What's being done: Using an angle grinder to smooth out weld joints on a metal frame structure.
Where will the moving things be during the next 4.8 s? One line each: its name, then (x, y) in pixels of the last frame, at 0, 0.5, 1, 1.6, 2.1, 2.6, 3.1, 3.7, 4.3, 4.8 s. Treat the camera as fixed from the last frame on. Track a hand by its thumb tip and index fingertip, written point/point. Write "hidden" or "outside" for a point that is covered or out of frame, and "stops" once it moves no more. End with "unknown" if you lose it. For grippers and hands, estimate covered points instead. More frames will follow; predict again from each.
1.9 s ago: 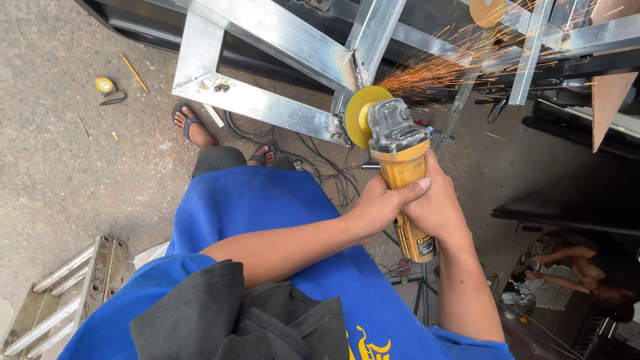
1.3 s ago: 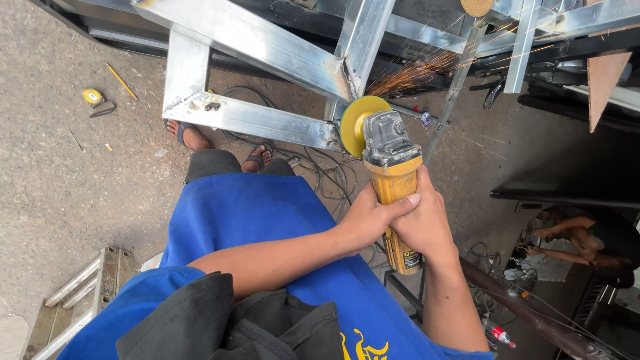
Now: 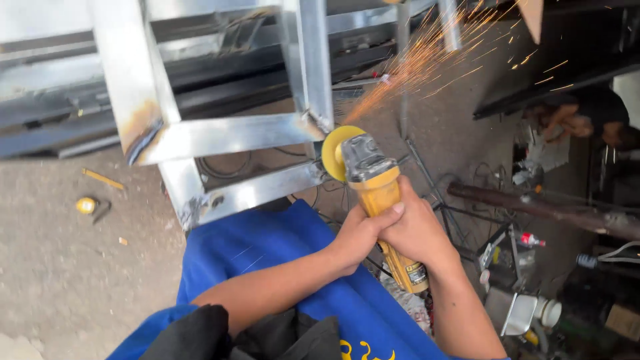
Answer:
yellow angle grinder: (379, 196) (375, 197) (368, 201) (374, 188) (369, 177) (370, 168) (400, 185) (422, 193) (430, 188) (419, 192)
left hand: (411, 197)/(398, 192) (409, 197)/(393, 192) (399, 207)/(385, 200) (406, 192)/(389, 188) (400, 184)/(390, 188) (401, 172)/(390, 183) (386, 245)/(365, 226) (308, 145)/(299, 136) (291, 148)/(277, 139) (336, 155)/(311, 142)
right hand: (370, 224)/(384, 186) (359, 221)/(381, 183) (365, 227)/(379, 198) (374, 204)/(386, 182) (370, 190)/(384, 170) (369, 188)/(383, 165) (378, 205)/(405, 184) (402, 216)/(424, 187) (414, 213)/(428, 177) (399, 215)/(417, 185)

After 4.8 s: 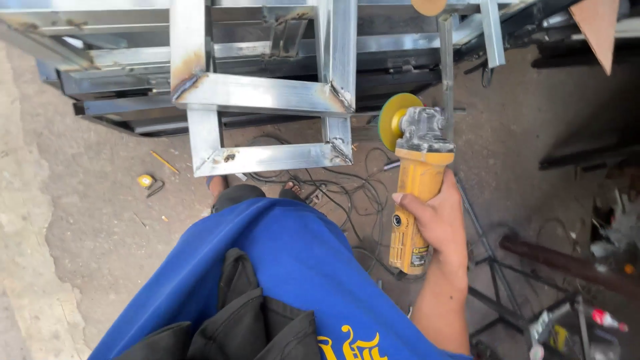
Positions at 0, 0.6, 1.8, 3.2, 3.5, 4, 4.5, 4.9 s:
yellow angle grinder: (421, 178) (366, 149) (343, 117) (345, 129) (345, 123) (342, 116) stops
left hand: (332, 118)/(314, 108) (244, 110)/(234, 98) (253, 93)/(260, 76) (248, 88)/(255, 82) (258, 102)/(259, 81) (250, 91)/(253, 85) (260, 103)/(255, 84) (257, 98)/(253, 82)
right hand: (394, 197)/(422, 174) (341, 164)/(378, 158) (310, 134)/(362, 123) (311, 146)/(366, 134) (310, 144)/(362, 127) (309, 142)/(360, 124) (312, 135)/(362, 122) (309, 140)/(364, 114)

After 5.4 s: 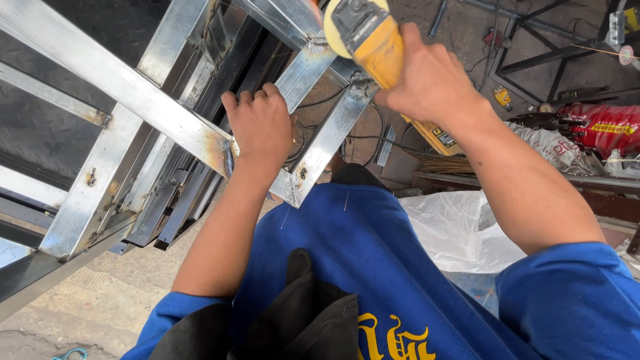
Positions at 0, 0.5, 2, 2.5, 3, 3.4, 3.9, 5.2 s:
yellow angle grinder: (384, 58) (383, 53) (368, 57) (379, 48) (391, 29) (408, 7) (396, 13) (429, 117)
left hand: (287, 115)/(268, 106) (289, 114)/(268, 107) (290, 115)/(267, 108) (276, 115)/(269, 109) (271, 110)/(269, 102) (285, 119)/(253, 111) (281, 119)/(256, 108) (413, 148)/(385, 140)
right hand: (381, 103)/(401, 43) (381, 100)/(403, 42) (374, 101)/(388, 29) (383, 89)/(395, 25) (401, 68)/outside (428, 39)/outside (419, 39)/outside (422, 152)/(433, 108)

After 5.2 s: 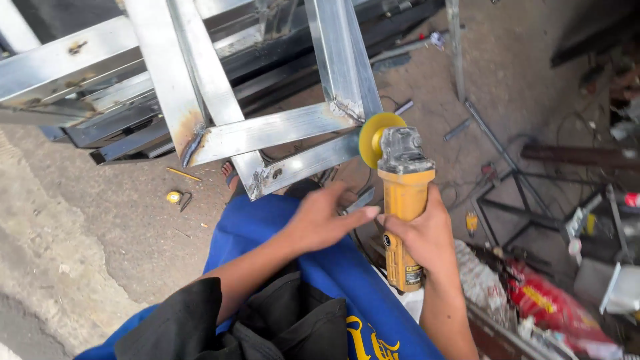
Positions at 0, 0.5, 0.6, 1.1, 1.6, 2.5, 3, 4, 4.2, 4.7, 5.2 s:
yellow angle grinder: (404, 195) (389, 180) (387, 175) (392, 164) (384, 165) (383, 161) (384, 157) (396, 144) (391, 145) (408, 145) (412, 156)
left hand: (376, 212)/(357, 192) (417, 187)/(401, 187) (416, 181)/(400, 182) (419, 179)/(392, 187) (399, 180)/(398, 182) (397, 174)/(400, 179) (394, 169)/(398, 177) (402, 163)/(414, 171) (400, 163)/(415, 169) (420, 157)/(430, 157) (445, 166)/(425, 155)
right hand: (381, 221)/(412, 190) (380, 199)/(413, 173) (379, 196)/(410, 167) (364, 184)/(418, 153) (362, 184)/(414, 154) (369, 183)/(414, 147) (376, 184)/(415, 145) (395, 173)/(429, 125) (386, 177)/(418, 118) (404, 174)/(435, 132) (405, 183)/(428, 142)

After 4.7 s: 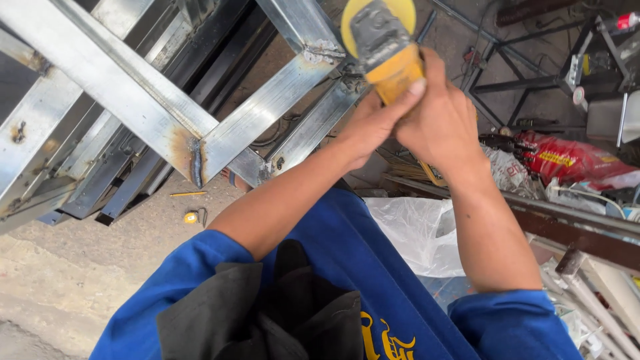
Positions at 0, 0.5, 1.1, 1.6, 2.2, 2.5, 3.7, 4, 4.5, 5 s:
yellow angle grinder: (396, 78) (403, 86) (403, 77) (405, 72) (403, 62) (397, 56) (394, 53) (391, 45) (393, 42) (389, 36)
left hand: (417, 87)/(422, 78) (445, 85)/(415, 77) (446, 70)/(415, 63) (444, 67)/(421, 55) (448, 54)/(416, 49) (441, 46)/(415, 41) (433, 42)/(410, 40) (430, 30)/(409, 28) (436, 20)/(408, 16) (421, 23)/outside
right hand: (404, 109)/(419, 51) (406, 116)/(414, 63) (414, 100)/(409, 49) (420, 94)/(410, 43) (421, 89)/(407, 34) (415, 80)/(404, 27) (418, 74)/(397, 23) (413, 69)/(393, 16) (419, 61)/(392, 14) (414, 51)/(388, 9)

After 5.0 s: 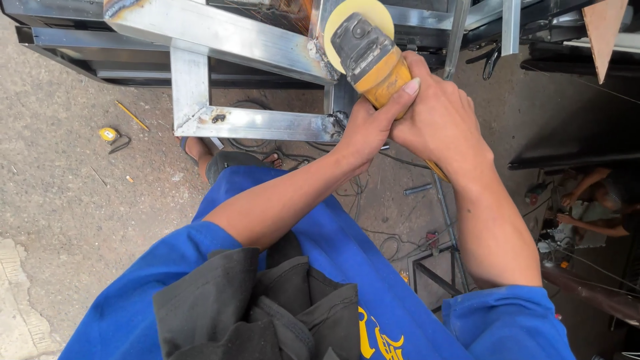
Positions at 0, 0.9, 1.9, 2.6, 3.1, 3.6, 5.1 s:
yellow angle grinder: (384, 80) (377, 78) (384, 93) (383, 84) (383, 78) (380, 75) (374, 71)
left hand: (413, 86)/(419, 74) (408, 84)/(412, 78) (423, 95)/(401, 80) (421, 85)/(401, 77) (423, 75)/(406, 74) (411, 80)/(412, 77) (404, 76)/(411, 68)
right hand: (393, 106)/(399, 61) (387, 104)/(389, 53) (389, 121)/(392, 66) (386, 117)/(395, 61) (389, 114)/(393, 55) (388, 97)/(389, 47) (383, 98)/(386, 47)

